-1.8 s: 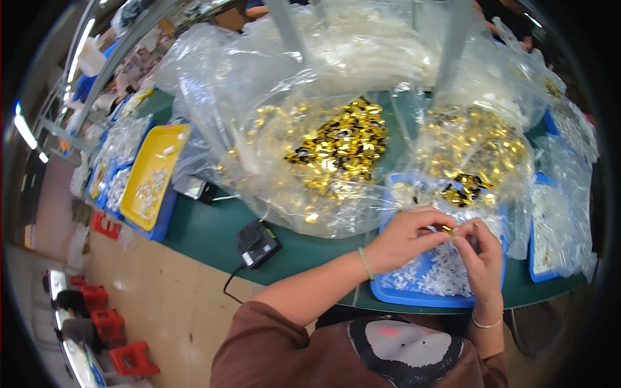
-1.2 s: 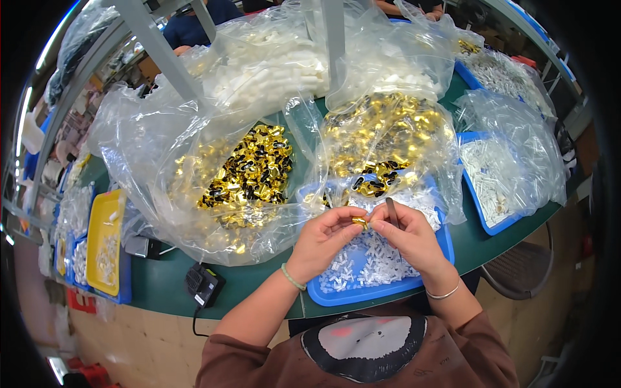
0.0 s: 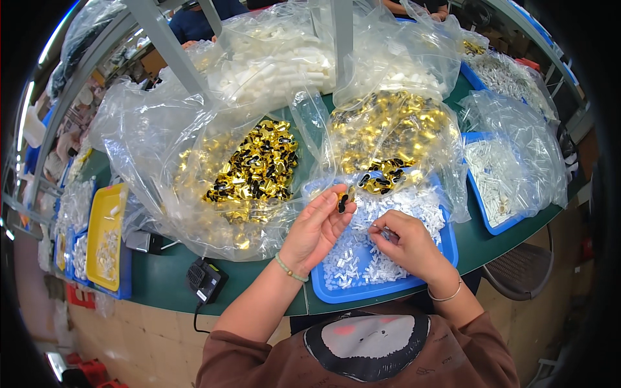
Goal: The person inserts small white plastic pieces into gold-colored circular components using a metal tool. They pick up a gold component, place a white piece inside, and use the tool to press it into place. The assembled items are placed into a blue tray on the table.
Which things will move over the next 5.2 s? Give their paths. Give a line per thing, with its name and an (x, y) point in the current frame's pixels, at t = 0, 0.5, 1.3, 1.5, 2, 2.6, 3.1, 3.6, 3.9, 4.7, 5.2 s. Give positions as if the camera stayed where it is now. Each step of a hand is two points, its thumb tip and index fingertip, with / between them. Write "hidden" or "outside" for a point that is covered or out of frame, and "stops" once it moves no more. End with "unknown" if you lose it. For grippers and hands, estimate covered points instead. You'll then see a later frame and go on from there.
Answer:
gold and black component: (343, 203) (350, 210) (362, 222) (365, 227) (363, 220) (366, 228) (369, 231) (366, 231) (368, 234) (369, 227) (366, 224)
metal tweezers: (388, 234) (393, 229) (401, 219) (396, 223) (396, 221) (402, 214) (402, 221) (398, 218) (401, 221) (404, 221) (400, 228)
left hand: (329, 197)/(342, 187) (346, 224)/(353, 207) (361, 225)/(370, 213) (363, 225)/(374, 211) (357, 219)/(370, 208) (359, 225)/(370, 215) (361, 232)/(365, 217) (357, 230)/(366, 216) (359, 233)/(368, 222) (366, 237)/(373, 210) (363, 230)/(373, 207)
right hand: (377, 239)/(378, 232) (378, 229)/(379, 224) (384, 224)/(382, 215) (380, 226)/(379, 220) (380, 226)/(379, 219) (384, 222)/(379, 221) (383, 224)/(376, 225) (380, 228)/(375, 227) (380, 233)/(378, 234) (380, 231)/(378, 226) (378, 233)/(378, 224)

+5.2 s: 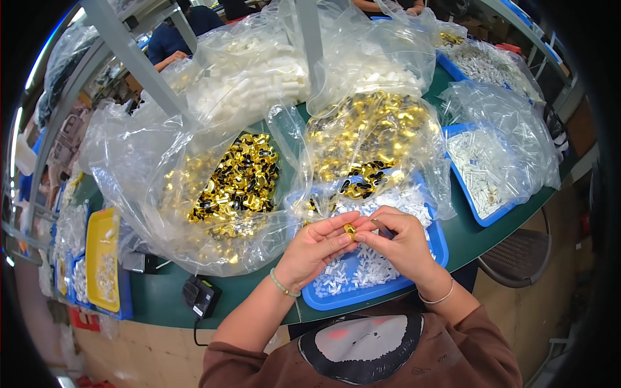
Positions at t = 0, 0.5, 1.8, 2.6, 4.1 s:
metal tweezers: (384, 231) (388, 220) (382, 232) (372, 235) (371, 242)
left hand: (347, 236)/(356, 212) (339, 227)/(344, 204) (339, 227)/(348, 213) (347, 231)/(351, 212) (345, 234)/(352, 220)
right hand: (362, 238)/(361, 229) (368, 223)/(368, 215) (362, 231)/(364, 225) (359, 230)/(363, 225) (360, 236)/(354, 228)

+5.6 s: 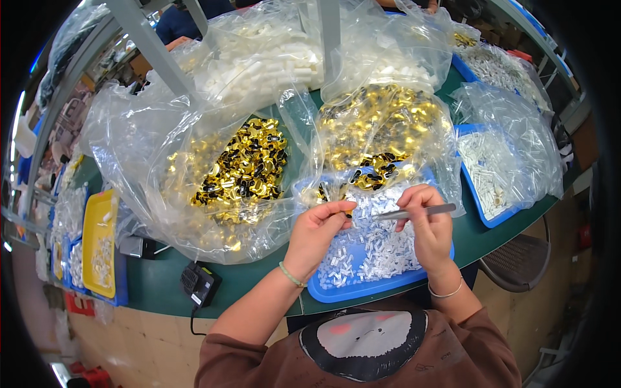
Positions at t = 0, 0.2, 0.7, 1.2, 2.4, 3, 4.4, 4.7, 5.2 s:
metal tweezers: (413, 212) (397, 217) (386, 230) (390, 220) (391, 218) (395, 213) (391, 220) (388, 227) (386, 233)
right hand: (412, 205)/(407, 214) (390, 223)/(393, 214) (379, 234)/(381, 228) (383, 225)/(386, 217) (387, 221)/(387, 214) (390, 217)/(390, 206) (386, 223)/(387, 216) (382, 230)/(384, 224) (378, 236)/(381, 231)

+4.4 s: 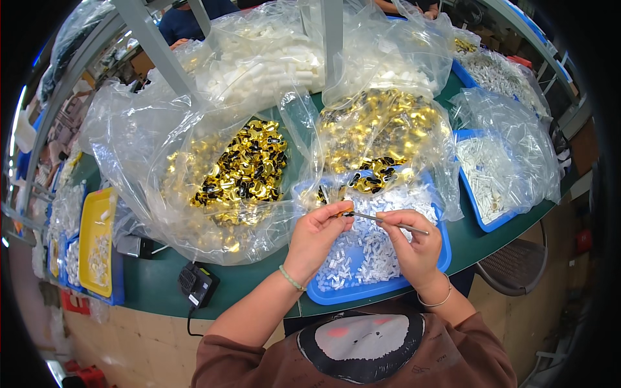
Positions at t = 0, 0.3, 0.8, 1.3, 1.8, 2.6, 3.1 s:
metal tweezers: (390, 223) (386, 230) (384, 236) (384, 237) (386, 229) (382, 235) (388, 239)
right hand: (384, 226)/(386, 220) (380, 233)/(383, 227) (377, 238)/(379, 234) (378, 238)/(381, 232) (380, 232)/(381, 226) (375, 238)/(376, 232) (380, 242)/(384, 236)

